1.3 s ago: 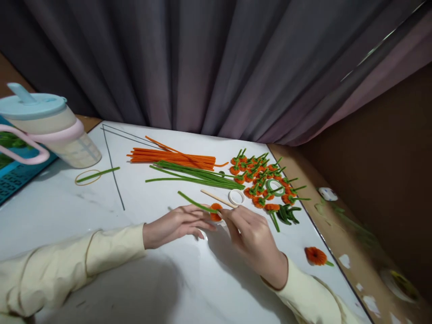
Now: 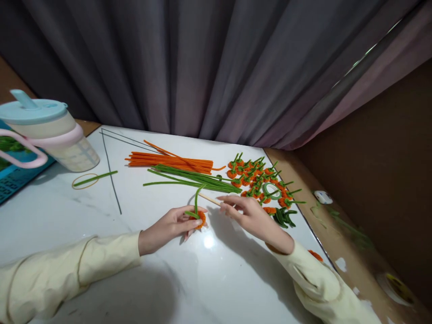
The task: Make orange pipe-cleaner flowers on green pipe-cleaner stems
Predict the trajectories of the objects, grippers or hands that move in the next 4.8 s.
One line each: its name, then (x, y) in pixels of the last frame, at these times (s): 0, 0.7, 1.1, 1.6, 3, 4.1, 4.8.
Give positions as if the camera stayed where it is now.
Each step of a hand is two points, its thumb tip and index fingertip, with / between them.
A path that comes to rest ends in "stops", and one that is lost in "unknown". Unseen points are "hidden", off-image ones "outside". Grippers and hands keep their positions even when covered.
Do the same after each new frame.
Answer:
orange pipe-cleaner flower with green stem: (200, 219) (201, 225) (200, 234) (198, 230) (201, 221) (199, 223) (201, 225)
wooden stick: (218, 204) (248, 220) (244, 199) hidden hidden (237, 260) (234, 264)
left hand: (204, 221)/(208, 214) (206, 229)/(209, 229) (203, 225)/(200, 238) (202, 217)/(203, 235) (202, 220)/(205, 230) (197, 222)/(207, 218) (198, 221)/(207, 215)
right hand: (221, 206)/(213, 207) (234, 219)/(223, 205) (217, 222)/(217, 222) unknown

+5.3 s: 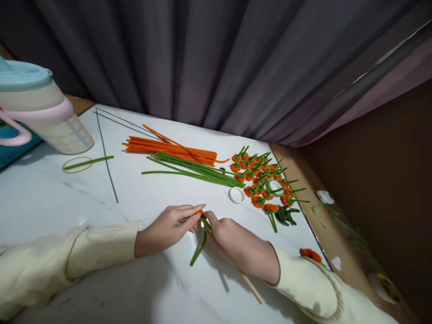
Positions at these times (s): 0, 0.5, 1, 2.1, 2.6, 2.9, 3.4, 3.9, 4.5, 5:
wooden stick: (235, 265) (241, 263) (249, 255) (218, 219) (239, 210) stops
left hand: (200, 216)/(211, 208) (200, 217)/(213, 209) (198, 233)/(218, 206) (203, 208)/(208, 205) (200, 222)/(213, 216) (201, 223)/(211, 220) (208, 217)/(206, 227) (209, 215)/(210, 220) (197, 230)/(217, 218) (202, 220)/(209, 220)
right hand: (211, 231)/(206, 232) (212, 231)/(203, 233) (210, 221)/(211, 229) (223, 220)/(222, 225) (209, 223)/(209, 232) (207, 223)/(208, 233) (218, 232)/(208, 235) (228, 237)/(212, 233) (209, 215)/(211, 227) (219, 220)/(212, 231)

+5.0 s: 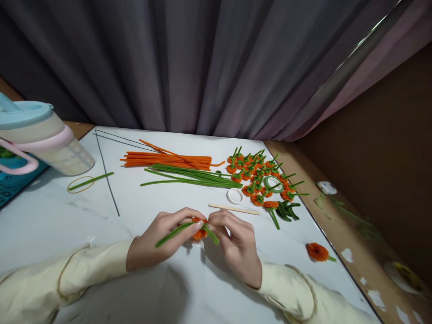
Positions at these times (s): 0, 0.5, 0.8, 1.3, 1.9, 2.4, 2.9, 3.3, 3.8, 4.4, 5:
left hand: (197, 224)/(205, 223) (196, 231)/(209, 222) (195, 230)/(206, 224) (194, 224)/(202, 220) (195, 230)/(208, 222) (197, 232)/(208, 227) (194, 230)/(207, 224) (204, 223)/(210, 215) (201, 215)/(205, 219) (206, 221)/(205, 222) (206, 225)/(205, 228)
right hand: (213, 222)/(207, 233) (206, 215)/(206, 230) (209, 219)/(206, 233) (215, 220)/(210, 233) (214, 224)/(209, 235) (215, 231)/(208, 239) (228, 232)/(219, 236) (212, 213)/(213, 219) (210, 223)/(212, 220) (208, 229)/(207, 228) (204, 240)/(206, 249)

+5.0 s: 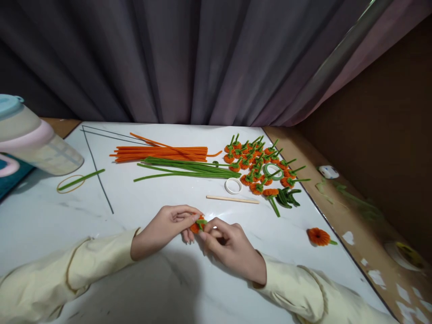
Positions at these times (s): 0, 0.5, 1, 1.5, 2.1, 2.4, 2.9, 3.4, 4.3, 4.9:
orange pipe-cleaner flower with green stem: (198, 224) (198, 218) (196, 204) (191, 207) (190, 208) (190, 208) (190, 209) (192, 209) (192, 210) (194, 203)
wooden stick: (232, 200) (230, 201) (251, 223) (229, 242) (228, 241) (230, 241) (228, 250) (225, 254) (218, 230) (213, 215)
left hand: (203, 217)/(203, 220) (198, 209)/(203, 211) (193, 199)/(199, 195) (190, 213)/(200, 200) (192, 214)/(198, 201) (191, 213)/(198, 202) (191, 215)/(199, 205) (196, 215)/(199, 207) (192, 210)/(194, 205) (194, 204)/(204, 187)
right hand: (201, 232)/(204, 241) (225, 203)/(217, 202) (229, 207)/(233, 219) (202, 213)/(192, 209) (198, 213)/(195, 198) (202, 213)/(196, 197) (203, 217)/(199, 203) (198, 218)/(193, 212) (217, 227)/(196, 219) (210, 213)/(207, 225)

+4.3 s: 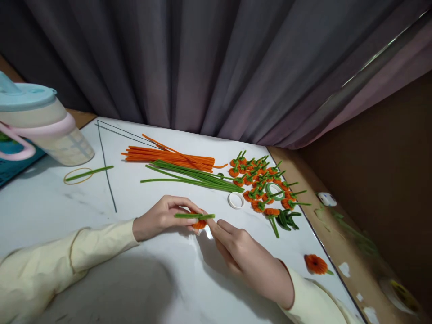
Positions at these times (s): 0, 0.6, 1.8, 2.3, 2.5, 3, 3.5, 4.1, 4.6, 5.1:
orange pipe-cleaner flower with green stem: (198, 221) (200, 213) (200, 213) (196, 209) (196, 213) (198, 222) (202, 219) (203, 224) (201, 232) (203, 230)
wooden stick: (221, 244) (219, 228) (230, 228) (214, 207) (209, 212) hidden hidden (226, 233) stops
left hand: (198, 220)/(201, 215) (201, 214)/(211, 198) (200, 215)/(213, 202) (196, 203)/(206, 203) (198, 205)/(205, 210) (201, 212)/(203, 218) (204, 221)/(210, 214) (204, 217)/(205, 235) (207, 217)/(197, 248) (204, 223)/(203, 220)
right hand: (220, 240)/(200, 229) (215, 226)/(212, 237) (216, 224)/(197, 215) (223, 212)/(214, 207) (216, 217)/(211, 214) (208, 230)/(203, 227) (215, 224)/(209, 225) (213, 235)/(209, 235) (218, 233)/(209, 234) (221, 230)/(208, 229)

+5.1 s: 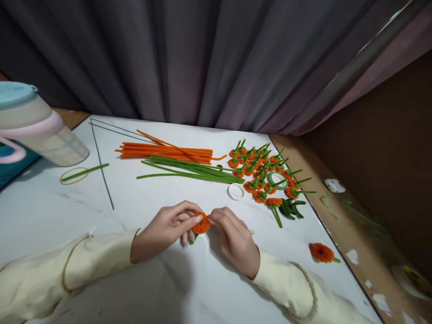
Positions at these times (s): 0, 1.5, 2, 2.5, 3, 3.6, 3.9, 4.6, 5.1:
orange pipe-cleaner flower with green stem: (200, 223) (201, 239) (201, 246) (201, 243) (201, 246) (201, 249) (200, 249) (205, 223) (202, 230)
left hand: (201, 217)/(201, 214) (202, 234)/(201, 223) (200, 253)/(201, 246) (199, 250)/(199, 234) (199, 255)/(203, 241) (196, 256)/(201, 252) (195, 254)/(199, 253) (203, 228)/(206, 219) (200, 226)/(198, 222)
right hand: (220, 223)/(206, 222) (207, 232)/(210, 231) (206, 237)/(210, 238) (205, 239)/(210, 237) (203, 241)/(212, 245) (206, 254)/(209, 233) (204, 254)/(211, 227) (210, 221)/(203, 219) (210, 229)/(198, 230)

